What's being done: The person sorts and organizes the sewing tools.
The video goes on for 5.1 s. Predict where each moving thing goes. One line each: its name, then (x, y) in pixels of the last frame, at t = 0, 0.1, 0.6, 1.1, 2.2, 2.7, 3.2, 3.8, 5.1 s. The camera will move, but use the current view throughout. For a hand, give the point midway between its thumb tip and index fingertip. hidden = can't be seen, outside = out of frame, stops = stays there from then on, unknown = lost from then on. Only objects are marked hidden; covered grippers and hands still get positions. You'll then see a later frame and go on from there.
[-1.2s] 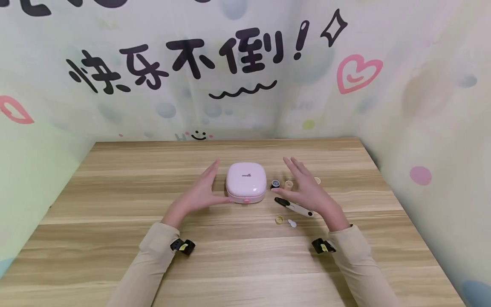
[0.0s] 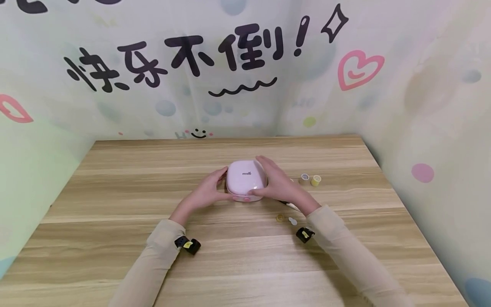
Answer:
right hand: (253, 174) (252, 174) (251, 175) (251, 177) (250, 173) (252, 178) (256, 175) (257, 162) (254, 140)

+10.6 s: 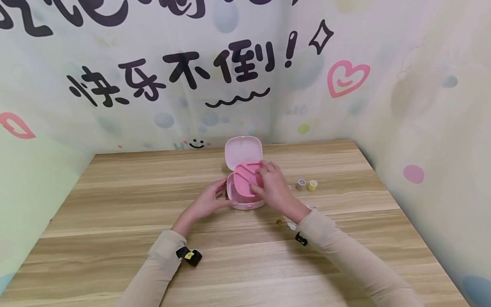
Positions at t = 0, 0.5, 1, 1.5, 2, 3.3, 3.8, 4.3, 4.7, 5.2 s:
pink divided tray: (249, 179) (255, 176) (263, 175) (272, 173) (282, 170) (309, 167) (317, 167) (322, 167) stops
right hand: (252, 178) (260, 176) (268, 175) (275, 172) (286, 170) (313, 168) (320, 168) (324, 167) stops

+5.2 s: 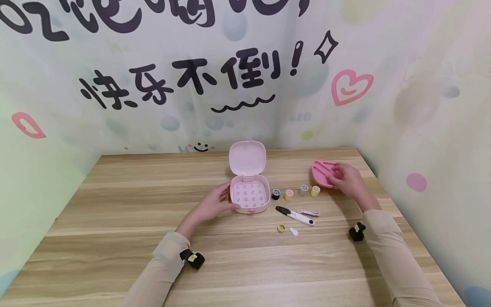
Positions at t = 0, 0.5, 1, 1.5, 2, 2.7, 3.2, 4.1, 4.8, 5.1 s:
right hand: (329, 173) (326, 177) (326, 180) (328, 177) (327, 175) (321, 183) (318, 188) stops

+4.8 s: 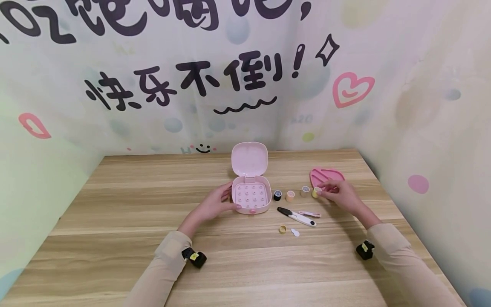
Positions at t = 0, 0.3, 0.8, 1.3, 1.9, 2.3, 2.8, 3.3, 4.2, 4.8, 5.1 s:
yellow thread spool: (316, 192) (317, 190) (316, 188) (313, 185) (303, 183) (295, 181) (286, 179) (276, 180) (265, 180) (261, 183) (261, 183)
right hand: (317, 191) (318, 188) (317, 185) (313, 183) (303, 181) (295, 180) (287, 177) (277, 178) (265, 177) (261, 181) (261, 181)

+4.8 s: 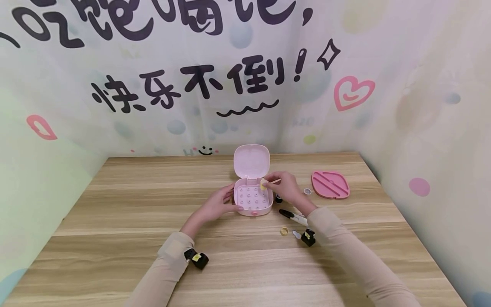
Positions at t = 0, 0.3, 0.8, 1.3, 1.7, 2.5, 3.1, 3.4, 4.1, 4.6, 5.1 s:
right hand: (263, 182) (263, 182) (263, 182) (263, 181) (262, 182) (262, 182) (260, 181) (258, 183) (252, 189) (255, 189) (260, 186)

